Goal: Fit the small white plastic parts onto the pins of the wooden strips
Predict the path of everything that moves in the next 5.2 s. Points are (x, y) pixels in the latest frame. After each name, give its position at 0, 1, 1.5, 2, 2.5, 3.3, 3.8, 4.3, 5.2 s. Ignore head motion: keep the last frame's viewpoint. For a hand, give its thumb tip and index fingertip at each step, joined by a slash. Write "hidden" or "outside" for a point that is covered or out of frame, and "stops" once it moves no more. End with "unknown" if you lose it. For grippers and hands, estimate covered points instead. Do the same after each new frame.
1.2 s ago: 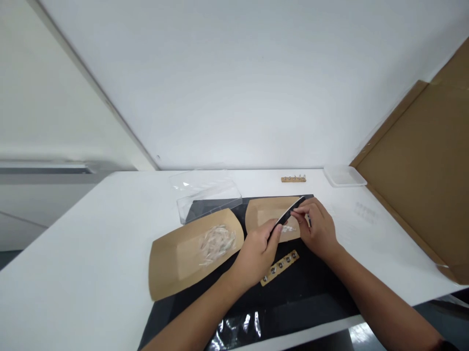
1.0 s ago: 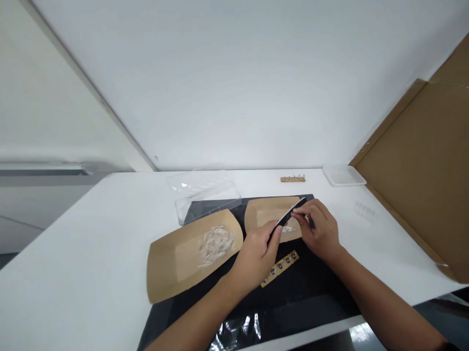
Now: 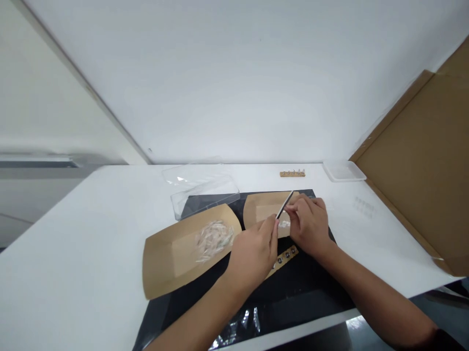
black curved nail file: (284, 207) (284, 207) (285, 209) (279, 207) (259, 198) (266, 199) (266, 201) (266, 200) (263, 205)
small translucent nail tip: (285, 208) (285, 207) (286, 208) (283, 215) (281, 222) (285, 228) (283, 230) (284, 233) (264, 274)
left hand: (276, 224)/(277, 223) (275, 223)/(276, 227) (275, 223)/(275, 231) (271, 220)/(270, 217) (267, 219)/(268, 202) (286, 226)/(287, 226) (288, 232)/(286, 233) (288, 235)/(274, 231) (261, 210)/(259, 218)
right hand: (290, 207)/(290, 215) (288, 206)/(290, 215) (288, 207)/(290, 217) (286, 213)/(289, 218) (285, 221)/(293, 226) (285, 229)/(289, 231) (282, 239)/(282, 229) (280, 244)/(283, 232) (263, 297)/(265, 273)

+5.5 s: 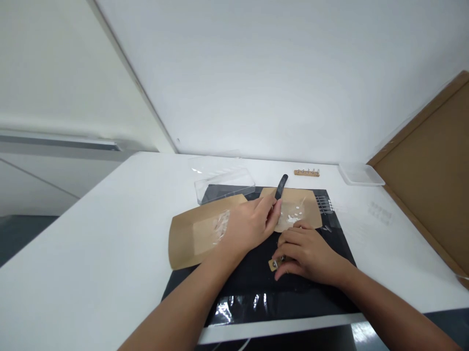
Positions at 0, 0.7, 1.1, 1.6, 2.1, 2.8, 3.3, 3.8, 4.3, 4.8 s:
right hand: (272, 281)/(276, 260) (273, 282)/(276, 259) (276, 282)/(277, 266) (275, 270)/(281, 272) (275, 268)/(281, 274) (277, 264)/(286, 276) (278, 260)/(283, 270) (322, 217)/(329, 219) (328, 228)/(329, 229) (328, 222)/(329, 225)

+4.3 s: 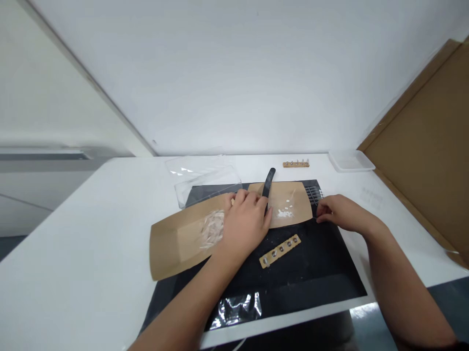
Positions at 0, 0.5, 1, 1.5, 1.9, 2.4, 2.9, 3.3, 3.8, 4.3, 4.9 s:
black curved nail file: (267, 188) (268, 189) (271, 189) (287, 194) (294, 193) (293, 200) (292, 197) (293, 198) (290, 197) (287, 197) (280, 194)
small translucent nail tip: hidden (317, 215) (315, 210) (313, 206) (302, 196) (300, 195) (297, 193) (299, 194) (291, 197) (290, 200) (288, 200)
left hand: (270, 207)/(267, 206) (269, 207)/(260, 208) (262, 203)/(261, 206) (269, 204)/(270, 201) (277, 205)/(279, 195) (283, 212)/(283, 209) (284, 211)/(290, 205) (284, 214)/(289, 205) (283, 214)/(287, 207) (283, 212)/(285, 204) (274, 206)/(273, 200)
right hand: (319, 219)/(320, 219) (319, 213)/(320, 216) (321, 211)/(315, 212) (319, 208)/(315, 209) (305, 196)/(302, 201) (306, 193)/(303, 199) (299, 196)/(297, 200) (301, 197)/(300, 201) (296, 197)/(298, 205) (295, 199)/(296, 206) (291, 202)/(292, 205)

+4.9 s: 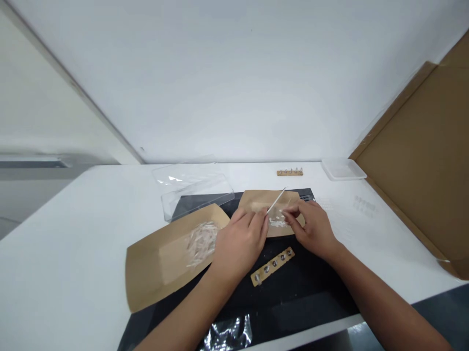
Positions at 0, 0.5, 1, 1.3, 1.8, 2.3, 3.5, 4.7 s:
black curved nail file: (273, 205) (266, 221) (267, 219) (269, 218) (270, 217) (262, 224) (260, 226) (252, 228)
small translucent nail tip: (282, 212) (281, 217) (283, 226) (286, 229) (285, 229) (270, 263) (268, 265) (267, 270)
left hand: (267, 218)/(266, 212) (273, 222)/(274, 219) (279, 224)/(280, 225) (283, 228)/(284, 227) (282, 230)/(275, 230) (257, 223)/(253, 218) (253, 228)/(252, 221) (255, 236)/(244, 217)
right hand: (285, 213)/(286, 216) (285, 217)/(288, 221) (284, 229)/(289, 233) (284, 234)/(287, 235) (282, 237)/(285, 230) (270, 290)/(271, 260) (266, 295)/(271, 260) (266, 270)/(274, 275)

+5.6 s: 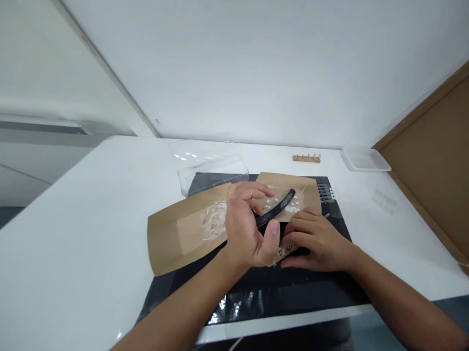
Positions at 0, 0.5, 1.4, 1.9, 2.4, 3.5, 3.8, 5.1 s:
black curved nail file: (274, 211) (273, 211) (283, 205) (283, 204) (284, 205) (301, 202) (303, 202) (302, 198)
small translucent nail tip: hidden hidden hidden hidden (321, 192) (309, 199) (310, 199) (305, 197)
left hand: (278, 220)/(266, 197) (280, 219)/(270, 199) (279, 200)/(281, 203) (278, 206)/(273, 205) (279, 212)/(273, 213) (297, 209)/(300, 209) (297, 211)/(300, 208) (294, 212)/(298, 213)
right hand: (281, 268)/(284, 247) (281, 264)/(283, 251) (315, 215)/(317, 214) (326, 218)/(324, 217) (326, 198)/(320, 195) (312, 201)/(311, 205) (314, 200)/(313, 205) (308, 197)/(309, 202)

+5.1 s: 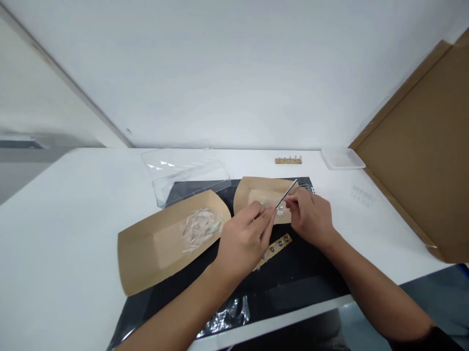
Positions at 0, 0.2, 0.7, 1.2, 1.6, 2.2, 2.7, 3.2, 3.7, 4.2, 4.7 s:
black curved nail file: (281, 200) (279, 201) (273, 195) (268, 205) (270, 202) (272, 202) (269, 203) (272, 201) (269, 205) stops
small translucent nail tip: (286, 199) (284, 201) (286, 203) (284, 213) (286, 215) (285, 218) (281, 218) (283, 215) (285, 214) (282, 212) (278, 210)
left hand: (274, 214)/(278, 215) (272, 215)/(276, 217) (266, 207)/(266, 202) (268, 208)/(269, 203) (279, 220)/(288, 215) (278, 223)/(286, 223) (270, 224)/(277, 222) (270, 221)/(284, 220) (260, 206)/(265, 203) (264, 207)/(272, 204) (275, 212)/(277, 209)
right hand: (288, 198)/(290, 203) (288, 199)/(290, 205) (285, 202)/(290, 208) (288, 211)/(295, 215) (286, 219)/(291, 220) (285, 222)/(290, 226) (282, 221)/(289, 223) (286, 217)/(292, 220) (285, 216)/(292, 217) (285, 213)/(289, 216) (282, 213)/(286, 216)

